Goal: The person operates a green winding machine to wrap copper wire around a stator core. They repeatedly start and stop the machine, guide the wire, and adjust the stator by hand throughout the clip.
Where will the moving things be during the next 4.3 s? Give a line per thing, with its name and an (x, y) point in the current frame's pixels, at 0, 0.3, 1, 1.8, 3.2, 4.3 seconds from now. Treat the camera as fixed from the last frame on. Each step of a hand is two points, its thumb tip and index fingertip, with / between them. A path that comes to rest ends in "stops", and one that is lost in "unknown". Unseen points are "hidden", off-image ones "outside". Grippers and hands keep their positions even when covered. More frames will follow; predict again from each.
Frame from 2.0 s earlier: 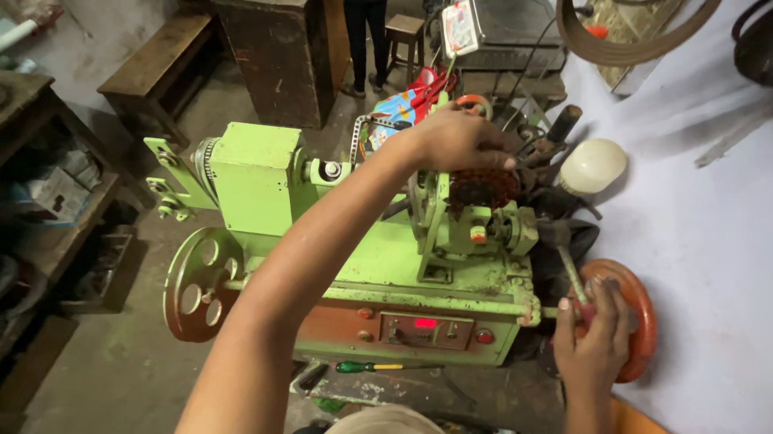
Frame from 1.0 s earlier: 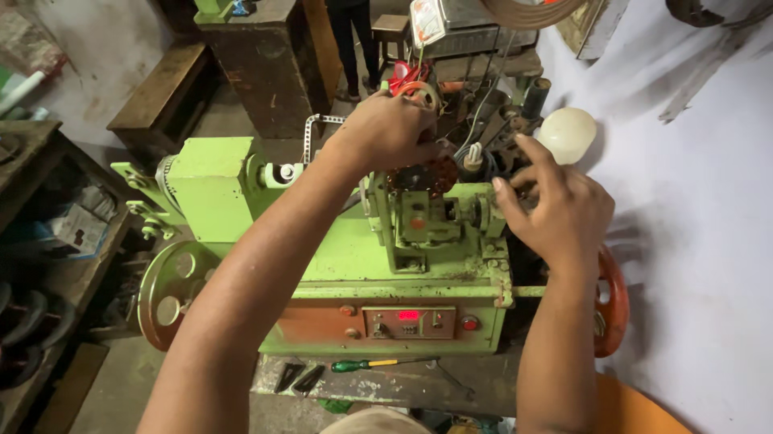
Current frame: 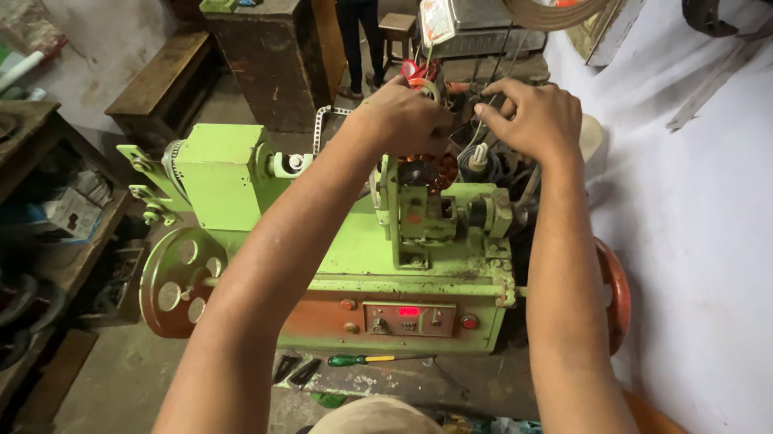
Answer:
copper-wound stator core: (426, 168) (422, 168) (422, 159) (442, 157) stops
metal lever with red handle: (540, 127) (550, 125) (572, 122) stops
left hand: (445, 149)/(438, 135) (406, 115)/(387, 88) (357, 281)/(339, 271) (349, 307)/(349, 255) (357, 289)/(347, 264) (348, 283)/(345, 271)
right hand: (482, 112)/(492, 96) (485, 139)/(494, 87) (427, 181)/(425, 125) (503, 102)/(505, 63) (473, 124)/(450, 83) (473, 124)/(452, 77)

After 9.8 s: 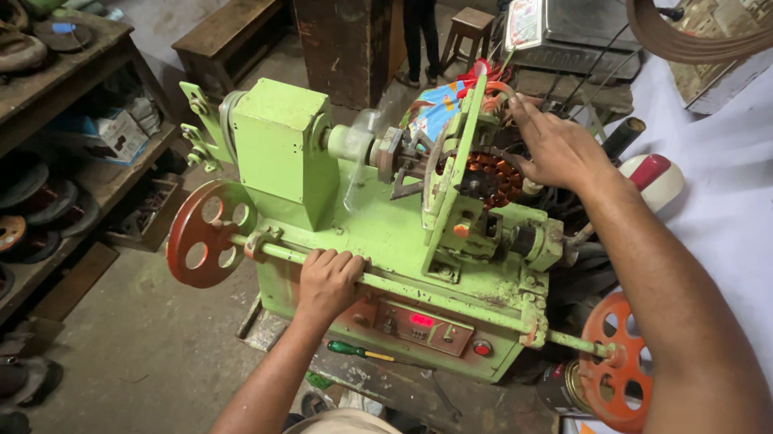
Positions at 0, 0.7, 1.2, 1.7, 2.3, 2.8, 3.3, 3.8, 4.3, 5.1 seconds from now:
right hand: (513, 160)/(520, 97) (511, 154)/(515, 90) (519, 162)/(520, 95) (526, 118)/(554, 66) (533, 136)/(526, 88) (529, 143)/(527, 93) (526, 147)/(528, 96) (526, 149)/(527, 98) (526, 151)/(527, 95) (544, 117)/(554, 117)

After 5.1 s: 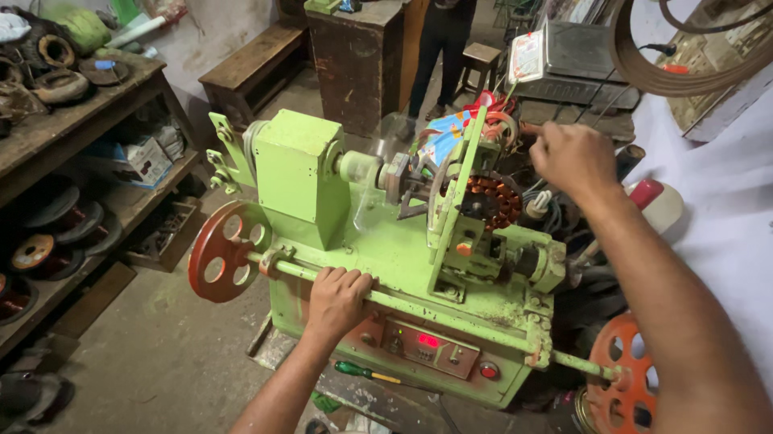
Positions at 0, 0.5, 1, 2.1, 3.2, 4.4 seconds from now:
metal lever with red handle: (643, 197) (643, 197) (643, 197) (643, 197) (643, 197) (608, 194)
perforated metal winding arm: hidden hidden hidden (378, 217) (358, 211) (333, 197)
left hand: (374, 283)/(364, 289) (375, 284)/(363, 289) (372, 283)/(362, 289) (383, 247)/(352, 203) (419, 268)/(425, 234) (482, 224)/(473, 182)
right hand: (540, 144)/(550, 144) (528, 171)/(516, 118) (527, 175)/(517, 116) (533, 143)/(540, 114) (463, 257)/(454, 231) (584, 148)/(595, 135)

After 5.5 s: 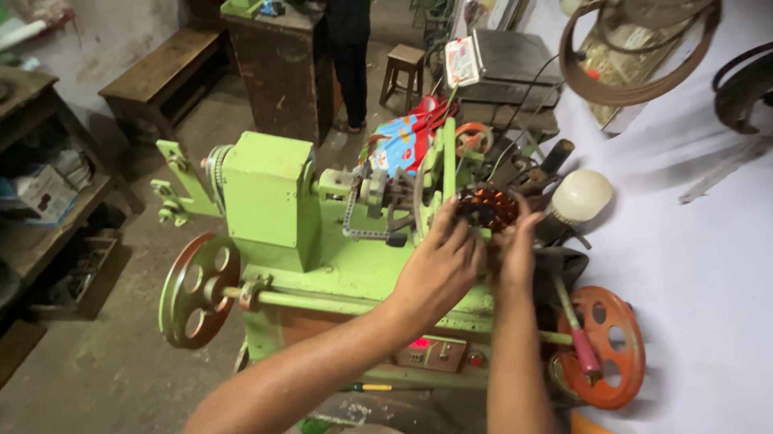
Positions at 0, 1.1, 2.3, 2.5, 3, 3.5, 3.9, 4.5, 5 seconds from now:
copper-wound stator core: (488, 209) (479, 214) (476, 215) (477, 219) (461, 222) (456, 221) (457, 218) (458, 213) (458, 209)
metal lever with red handle: (585, 352) (585, 352) (576, 338) (583, 353) (626, 275) (610, 208) stops
left hand: (464, 260)/(465, 233) (476, 193)/(479, 187) (469, 189)/(500, 169) (457, 205)/(493, 181) (455, 194)/(449, 195) (472, 189)/(463, 189) (468, 156)/(470, 163) (474, 218)/(491, 180) (346, 336)/(340, 301)
right hand: (540, 211)/(508, 191) (485, 224)/(475, 210) (534, 315)/(543, 303) (546, 337)/(547, 334) (563, 254)/(557, 247) (533, 177)/(534, 177) (522, 178)/(527, 177) (488, 217)/(480, 173) (470, 205)/(457, 184)

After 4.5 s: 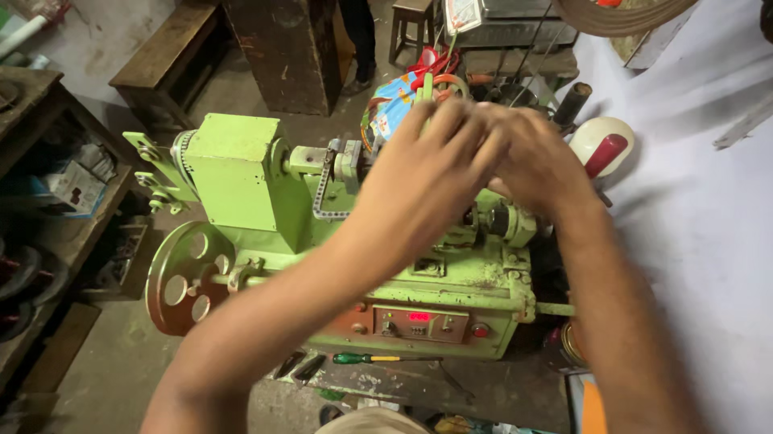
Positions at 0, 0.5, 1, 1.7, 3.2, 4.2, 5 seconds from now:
left hand: (456, 182)/(471, 136) (343, 311)/(333, 277) (355, 311)/(338, 278) (349, 341)/(350, 331) (347, 294)/(329, 276) stops
right hand: (486, 176)/(471, 126) (464, 164)/(443, 143) (465, 168)/(438, 148) (525, 127)/(540, 104) (485, 124)/(467, 75) (487, 128)/(468, 81) (487, 128)/(465, 84)

